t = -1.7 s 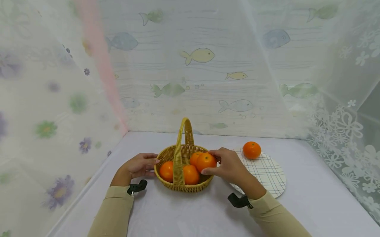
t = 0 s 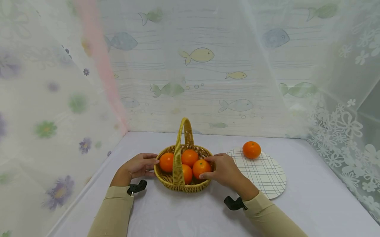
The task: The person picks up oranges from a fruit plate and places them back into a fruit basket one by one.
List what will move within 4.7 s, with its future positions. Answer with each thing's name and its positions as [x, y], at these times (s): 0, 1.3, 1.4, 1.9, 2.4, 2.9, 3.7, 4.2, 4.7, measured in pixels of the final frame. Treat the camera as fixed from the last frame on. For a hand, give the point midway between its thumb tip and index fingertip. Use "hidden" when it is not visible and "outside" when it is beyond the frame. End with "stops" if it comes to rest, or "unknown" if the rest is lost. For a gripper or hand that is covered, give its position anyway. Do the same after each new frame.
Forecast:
orange: [252, 150] [252, 150] [252, 150] [252, 150] [252, 150] [252, 150] [251, 149] [248, 147] [240, 144]
right hand: [200, 168] [203, 162] [206, 160] [222, 150] [233, 145] [244, 142] [248, 147] [245, 145] [236, 142]

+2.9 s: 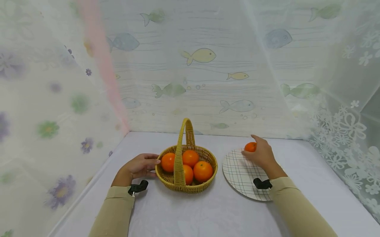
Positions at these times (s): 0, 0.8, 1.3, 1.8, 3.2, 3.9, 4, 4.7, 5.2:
orange: [252, 150] [252, 150] [250, 148] [241, 145] [222, 153] [211, 161] [211, 162] [211, 159] [209, 157]
right hand: [245, 143] [250, 148] [246, 146] [238, 143] [217, 152] [208, 161] [207, 162] [208, 160] [208, 156]

